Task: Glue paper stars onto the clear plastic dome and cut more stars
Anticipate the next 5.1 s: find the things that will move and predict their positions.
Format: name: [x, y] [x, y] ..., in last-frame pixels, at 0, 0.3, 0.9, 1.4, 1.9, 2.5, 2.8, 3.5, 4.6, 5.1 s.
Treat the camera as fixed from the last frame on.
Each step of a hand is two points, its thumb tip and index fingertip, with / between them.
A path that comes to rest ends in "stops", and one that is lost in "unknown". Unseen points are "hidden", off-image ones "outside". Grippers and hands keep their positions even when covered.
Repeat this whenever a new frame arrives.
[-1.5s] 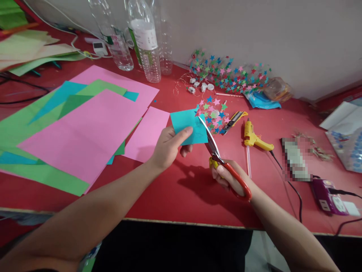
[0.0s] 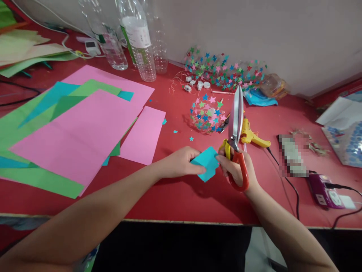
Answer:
red and yellow handled scissors: [235, 144] [248, 139] [222, 154] [216, 158] stops
small teal paper piece: [206, 163] [211, 147] [173, 105] [189, 119] [189, 119] [187, 117] [189, 117] [189, 117] [188, 118] [186, 116]
left hand: [207, 170]/[203, 173] [208, 154]/[205, 157] [178, 120]/[180, 126] [186, 131]/[185, 137] [186, 130]/[188, 135] [186, 128]/[188, 132] [187, 129]/[187, 133] [187, 129]/[187, 136] [187, 130]/[185, 137] [185, 127]/[186, 135]
right hand: [214, 158]/[221, 161] [222, 149]/[226, 155] [212, 168]/[219, 165] [210, 170]/[221, 174] [212, 170]/[219, 175] [211, 170]/[218, 173] [210, 169]/[220, 175] [208, 168]/[222, 174] [208, 167]/[222, 174] [208, 166]/[218, 173]

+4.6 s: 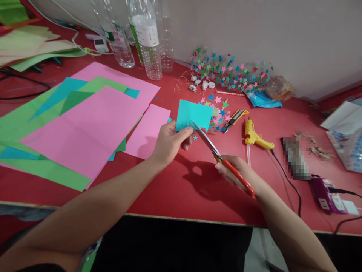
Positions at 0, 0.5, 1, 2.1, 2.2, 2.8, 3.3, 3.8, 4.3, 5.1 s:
small teal paper piece: [194, 116] [191, 115] [189, 115] [196, 108] [198, 108] [197, 112] [198, 114] [198, 115] [198, 115] [199, 120]
left hand: [193, 128]/[191, 135] [191, 126]/[191, 134] [196, 128]/[198, 137] [189, 120]/[189, 129] [193, 122]/[193, 131] [188, 121]/[190, 128] [189, 123]/[191, 128] [189, 123]/[190, 128] [189, 123]/[191, 128] [186, 120]/[186, 131]
right hand: [212, 165]/[226, 173] [212, 165]/[221, 172] [214, 165]/[214, 178] [211, 162]/[220, 172] [211, 162]/[219, 172] [213, 168]/[221, 174] [214, 167]/[223, 175] [217, 167]/[219, 176] [216, 165]/[225, 176] [211, 168]/[222, 176]

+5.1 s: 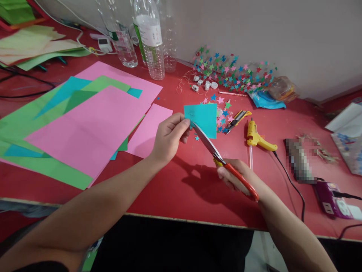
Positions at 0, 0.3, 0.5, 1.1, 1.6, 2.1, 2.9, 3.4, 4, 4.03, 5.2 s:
small teal paper piece: [201, 120] [202, 121] [201, 121] [201, 120] [199, 112] [200, 113] [200, 113] [200, 117] [201, 118] [201, 118] [205, 119]
left hand: [189, 121]/[188, 132] [188, 120]/[187, 132] [188, 120]/[187, 133] [189, 120]/[187, 132] [193, 125]/[196, 133] [194, 125]/[196, 132] [193, 124]/[194, 131] [188, 119]/[188, 125] stops
right hand: [213, 170]/[224, 178] [213, 170]/[225, 178] [213, 169]/[224, 179] [213, 167]/[224, 177] [216, 167]/[216, 179] [213, 165]/[216, 180] [211, 167]/[219, 178] [212, 166]/[219, 178] [210, 166]/[219, 176] [211, 166]/[219, 176] [213, 165]/[226, 174]

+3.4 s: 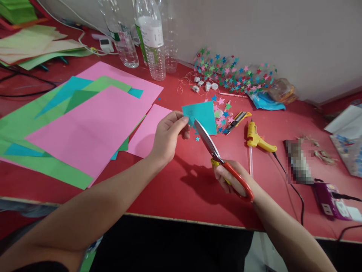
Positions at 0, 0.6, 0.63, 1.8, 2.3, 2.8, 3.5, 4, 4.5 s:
small teal paper piece: [201, 118] [202, 119] [202, 119] [205, 120] [208, 115] [202, 119] [200, 121] [203, 130] [203, 131]
left hand: [189, 119]/[188, 125] [191, 121]/[190, 125] [191, 121]/[190, 125] [194, 120]/[191, 126] [198, 121]/[197, 135] [195, 121]/[194, 129] [190, 119]/[188, 125] [190, 126]/[190, 132] [191, 126]/[192, 131]
right hand: [213, 166]/[219, 178] [211, 166]/[219, 177] [211, 166]/[219, 176] [213, 166]/[226, 175] [211, 164]/[222, 174] [208, 166]/[221, 175] [207, 170]/[220, 179] [212, 175]/[222, 184] [212, 174]/[223, 182]

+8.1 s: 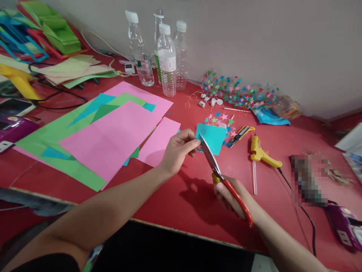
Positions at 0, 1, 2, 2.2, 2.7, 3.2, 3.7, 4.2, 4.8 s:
small teal paper piece: [211, 139] [212, 138] [208, 141] [209, 141] [207, 139] [201, 141] stops
left hand: [200, 141]/[196, 146] [200, 140]/[197, 144] [198, 137]/[197, 138] [199, 136]/[198, 142] [199, 135]/[199, 138] [195, 133]/[194, 137] [195, 137]/[194, 140] stops
right hand: [215, 184]/[220, 197] [213, 182]/[223, 194] [212, 181]/[220, 190] [212, 181]/[219, 190] [211, 181]/[219, 190] [215, 183]/[220, 194] [215, 184]/[220, 193] [214, 181]/[223, 193] [214, 182]/[223, 193]

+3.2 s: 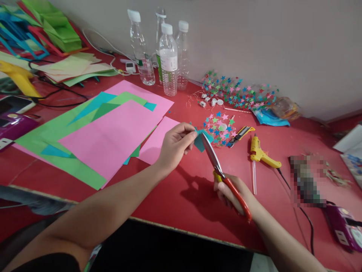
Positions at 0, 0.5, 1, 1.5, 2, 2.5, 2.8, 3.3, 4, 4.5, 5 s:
red and yellow handled scissors: [220, 175] [220, 175] [221, 175] [222, 175] [221, 175] [222, 175] [222, 174] [221, 174] [220, 173] [231, 169] [240, 165]
small teal paper piece: [203, 141] [203, 143] [203, 144] [201, 142] [202, 143] [202, 143] [202, 143] [206, 144] [206, 145] [207, 150] [217, 163]
right hand: [216, 183]/[220, 194] [216, 183]/[220, 192] [214, 180]/[223, 193] [214, 181]/[223, 193] [214, 181]/[223, 193] [215, 180]/[223, 192] [215, 180]/[224, 192] [217, 181]/[224, 194] [214, 179]/[222, 192] [218, 176]/[224, 183] [227, 171]/[230, 174]

